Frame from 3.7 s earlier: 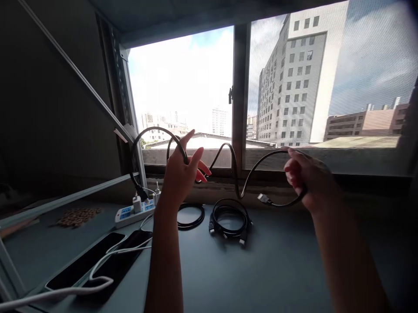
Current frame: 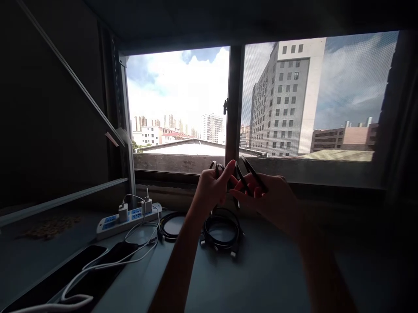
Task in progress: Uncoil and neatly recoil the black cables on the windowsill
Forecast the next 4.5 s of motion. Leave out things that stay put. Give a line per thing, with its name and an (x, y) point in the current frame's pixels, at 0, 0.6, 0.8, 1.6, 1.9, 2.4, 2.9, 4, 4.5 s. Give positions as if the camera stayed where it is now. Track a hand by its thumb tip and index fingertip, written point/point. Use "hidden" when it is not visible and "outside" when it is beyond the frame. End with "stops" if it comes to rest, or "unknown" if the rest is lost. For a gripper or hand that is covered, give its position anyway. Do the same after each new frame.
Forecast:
black HDMI cable: (238, 181) (224, 180) (228, 183) (232, 184) (239, 188) (238, 196) (230, 196) (247, 196) (240, 179)
left hand: (236, 163)/(235, 185) (217, 161)/(218, 170) (214, 162)/(215, 172) (213, 150)/(220, 189) (216, 157)/(226, 190) (234, 166)/(231, 202) (233, 161)/(228, 197) (240, 186)/(242, 175) (223, 161)/(214, 186)
right hand: (233, 192)/(240, 191) (274, 157)/(258, 159) (281, 163)/(269, 163) (251, 172)/(239, 179) (247, 171)/(245, 172) (231, 193)/(231, 199) (225, 207)/(235, 203) (249, 183)/(243, 188) (255, 172)/(250, 168)

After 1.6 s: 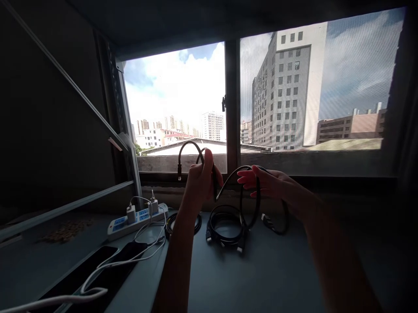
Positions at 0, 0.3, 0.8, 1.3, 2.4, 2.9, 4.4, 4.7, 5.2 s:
black HDMI cable: (232, 181) (240, 184) (239, 192) (231, 192) (249, 192) (240, 175) (235, 166) (245, 174) (247, 184)
left hand: (211, 148)/(221, 186) (215, 156)/(227, 188) (234, 163)/(232, 199) (232, 158)/(229, 194) (241, 183)/(242, 171) (223, 158)/(215, 184) (214, 160)/(204, 184) (227, 162)/(221, 182) (233, 167)/(217, 188)
right hand: (251, 168)/(239, 175) (247, 167)/(245, 169) (231, 190)/(232, 196) (226, 204)/(236, 200) (249, 179)/(244, 184) (255, 167)/(250, 164) (246, 159)/(242, 166) (255, 156)/(249, 167) (253, 163)/(250, 169)

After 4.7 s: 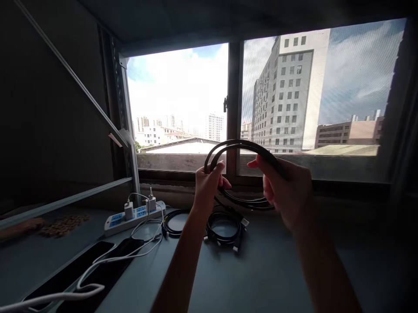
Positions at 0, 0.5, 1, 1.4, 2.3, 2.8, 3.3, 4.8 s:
black HDMI cable: (244, 174) (245, 184) (237, 173) (242, 170) (242, 182) (247, 193) (246, 199) (226, 215)
left hand: (227, 162)/(220, 181) (233, 167)/(216, 186) (222, 158)/(200, 178) (226, 160)/(206, 177) (224, 167)/(213, 181) (239, 175)/(227, 184) (242, 177)/(220, 190) (217, 210)/(216, 208)
right hand: (255, 157)/(248, 167) (252, 164)/(249, 170) (247, 184)/(247, 179) (249, 178)/(249, 170) (249, 168)/(250, 152) (254, 161)/(247, 159) (249, 165)/(242, 167) (235, 208)/(237, 207)

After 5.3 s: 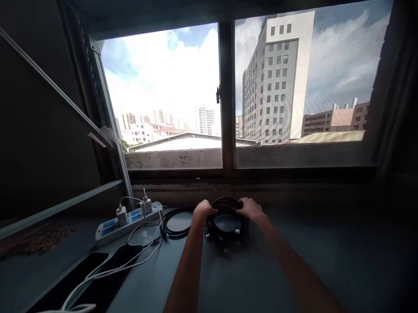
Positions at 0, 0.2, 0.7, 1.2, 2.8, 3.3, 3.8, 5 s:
black HDMI cable: (227, 218) (228, 218) (229, 222) (229, 220) (229, 227) stops
black HDMI cable: (179, 223) (179, 223) (179, 223) (179, 223) (178, 224) (177, 221) (200, 194) (271, 212)
left hand: (217, 212)/(211, 212) (217, 213)/(207, 212) (215, 203)/(214, 198) (219, 206)/(222, 204) (201, 210)/(195, 208) (200, 204)/(191, 198) (191, 166)/(188, 162) (216, 151)/(222, 145)

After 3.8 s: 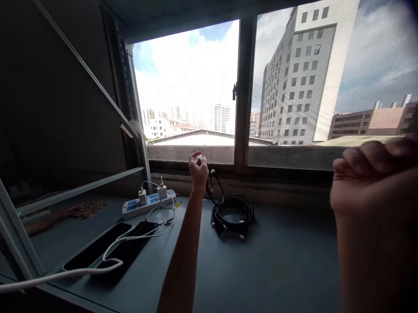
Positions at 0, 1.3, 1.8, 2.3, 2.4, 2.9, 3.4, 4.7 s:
black HDMI cable: (210, 183) (263, 184) (289, 177) (284, 176) (283, 176) (276, 175) (268, 190) (272, 193)
left hand: (204, 158)/(201, 154) (227, 143)/(234, 139) (217, 141)/(225, 136) (234, 162)/(232, 143) (240, 171)/(237, 145) (248, 165)/(247, 147) (269, 162)/(265, 143) (272, 158)/(275, 146)

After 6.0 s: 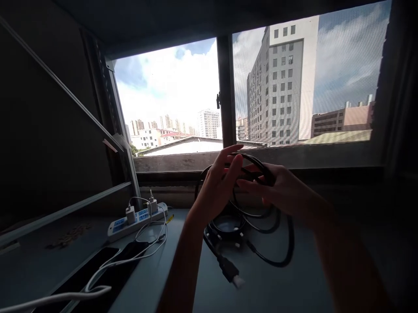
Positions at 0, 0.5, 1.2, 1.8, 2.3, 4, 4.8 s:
black HDMI cable: (250, 204) (258, 190) (264, 183) (249, 186) (266, 203) (283, 183) (240, 165)
left hand: (241, 157)/(244, 148) (249, 161)/(237, 135) (233, 164)/(235, 159) (227, 156)/(219, 182) (236, 163)/(234, 184) (273, 204)/(275, 226) (221, 154)/(224, 162)
right hand: (239, 183)/(236, 176) (262, 163)/(258, 162) (262, 168)/(258, 163) (252, 165)/(257, 166) (251, 172)/(278, 201) (299, 159)/(341, 189) (262, 148)/(267, 157)

